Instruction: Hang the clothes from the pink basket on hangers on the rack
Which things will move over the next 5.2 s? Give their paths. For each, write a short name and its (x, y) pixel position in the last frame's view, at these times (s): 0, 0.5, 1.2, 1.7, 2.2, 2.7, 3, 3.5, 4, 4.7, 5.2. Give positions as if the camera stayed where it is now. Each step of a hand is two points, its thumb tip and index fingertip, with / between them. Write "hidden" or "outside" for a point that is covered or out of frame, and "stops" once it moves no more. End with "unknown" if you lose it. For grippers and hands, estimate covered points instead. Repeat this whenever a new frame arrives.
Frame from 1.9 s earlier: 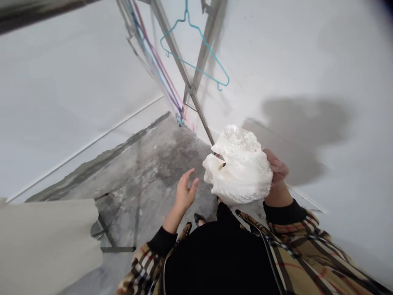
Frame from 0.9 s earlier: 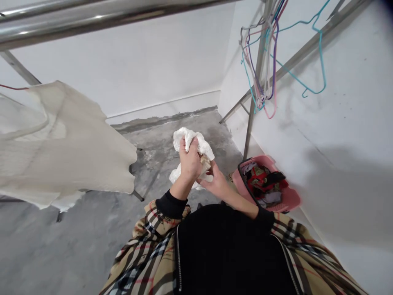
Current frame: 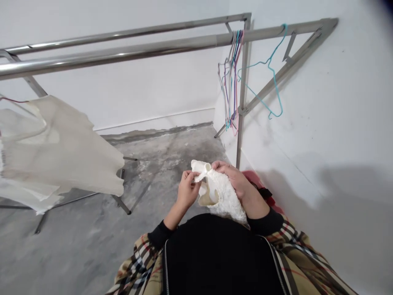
white lacy top: (218, 191) (203, 198) (187, 209) (187, 201) (179, 191) (187, 190) (197, 201) (191, 200) (191, 201) (190, 195) (189, 199)
turquoise hanger: (263, 84) (263, 84) (261, 83) (263, 123) (238, 160) (214, 195) (214, 189) (211, 177) (208, 182) (181, 182) (178, 186)
left hand: (202, 182)/(199, 176) (187, 183)/(188, 185) (177, 188)/(178, 193) (172, 186)/(173, 183) (169, 181)/(167, 174) (194, 198)/(197, 191) (189, 196)/(196, 188) (187, 188)/(187, 179) (185, 191)/(185, 183) (161, 192)/(159, 188) (154, 194)/(153, 190)
right hand: (214, 170)/(212, 170) (222, 170)/(216, 169) (269, 98)/(271, 95) (269, 158)/(265, 158) unknown

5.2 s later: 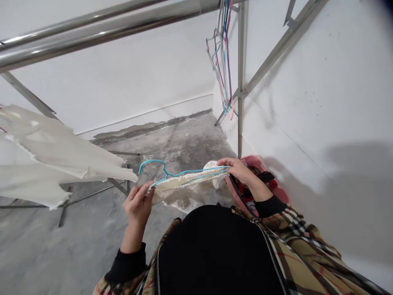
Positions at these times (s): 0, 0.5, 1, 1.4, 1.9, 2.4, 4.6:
white lacy top: (187, 188) (188, 186) (189, 185) (191, 184) (187, 184) (195, 183) (88, 143)
turquoise hanger: (175, 177) (173, 175) (174, 182) (180, 177) (178, 176) (200, 169) (22, 89)
left hand: (152, 186)/(151, 182) (149, 186)/(148, 182) (152, 191)/(152, 189) (163, 188)/(162, 185) (161, 183)/(163, 181) (163, 187)/(164, 181) (44, 119)/(59, 120)
right hand: (222, 171)/(217, 166) (225, 167)/(217, 161) (226, 167)/(218, 165) (222, 172)/(215, 166) (215, 173)/(212, 172) (226, 168)/(221, 167) (203, 185)/(200, 184)

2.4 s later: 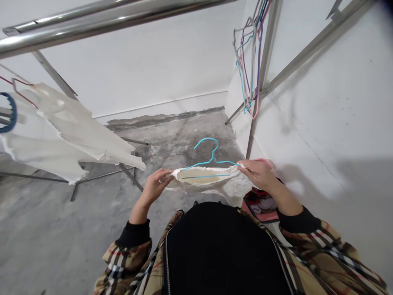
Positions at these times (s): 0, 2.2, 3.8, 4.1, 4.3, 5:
white lacy top: (206, 178) (111, 127) (116, 127) stops
turquoise hanger: (212, 166) (50, 66) (72, 82) stops
red and black patterned garment: (258, 201) (258, 201) hidden (282, 163) (292, 158) (295, 129)
left hand: (173, 178)/(174, 172) (71, 98)/(83, 101) (213, 187)/(210, 186) (225, 184)/(222, 183) (235, 184)/(230, 178) (244, 145)/(243, 143)
right hand: (240, 168)/(234, 166) (212, 181)/(209, 180) unknown

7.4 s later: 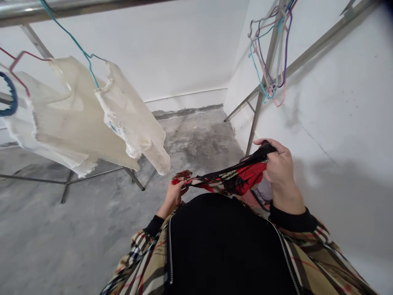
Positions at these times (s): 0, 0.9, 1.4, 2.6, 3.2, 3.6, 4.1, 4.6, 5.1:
red and black patterned garment: (230, 175) (247, 169) (253, 162) (228, 168) (223, 170) (221, 171) (215, 171) (213, 168) (210, 169)
left hand: (188, 180)/(185, 175) (211, 194)/(208, 171) (220, 194)/(220, 192) (198, 170)/(196, 166) (189, 157)/(188, 153) (187, 156)/(185, 152) (185, 153)/(182, 149) stops

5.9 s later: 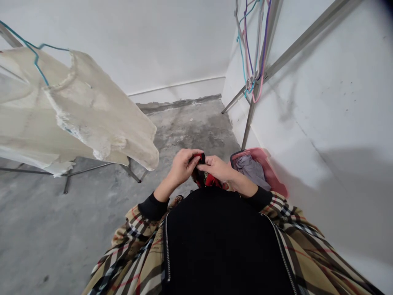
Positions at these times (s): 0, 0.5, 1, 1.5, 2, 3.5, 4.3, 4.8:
red and black patterned garment: (206, 175) (211, 154) (207, 159) (208, 163) (202, 162) (184, 178) (192, 169) (192, 162)
pink hanger: (259, 59) (259, 59) (259, 59) (259, 59) (259, 59) outside outside (291, 137)
left hand: (200, 161)/(199, 155) (213, 164)/(205, 160) (200, 156)/(202, 159) (178, 157)/(177, 156) (169, 151)/(169, 154) (182, 160)/(183, 156) (184, 152)/(181, 145) (187, 147)/(184, 139)
right hand: (196, 166)/(196, 168) (209, 147)/(208, 150) (214, 147)/(213, 150) (238, 142)/(237, 148) (232, 151)/(231, 157) (299, 66)/(283, 73) (306, 166)/(299, 167) unknown

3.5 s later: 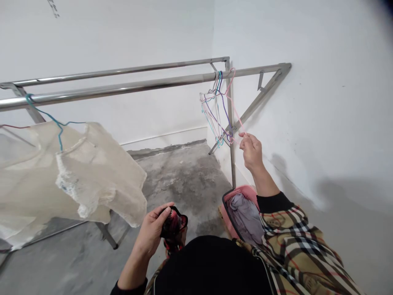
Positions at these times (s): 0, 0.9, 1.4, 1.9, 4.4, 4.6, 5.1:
red and black patterned garment: (174, 228) (182, 217) (182, 208) (191, 211) (184, 212) (188, 212) (194, 211)
pink hanger: (232, 107) (299, 142) (257, 178) (218, 211) (192, 196) (190, 197) (189, 201)
left hand: (172, 207)/(173, 203) (174, 199)/(172, 192) (177, 194)/(174, 185) (192, 205)/(193, 195) (162, 209)/(164, 206) (159, 211)/(161, 208) (159, 217)/(161, 213)
right hand: (245, 133)/(239, 135) (279, 202)/(276, 203) unknown

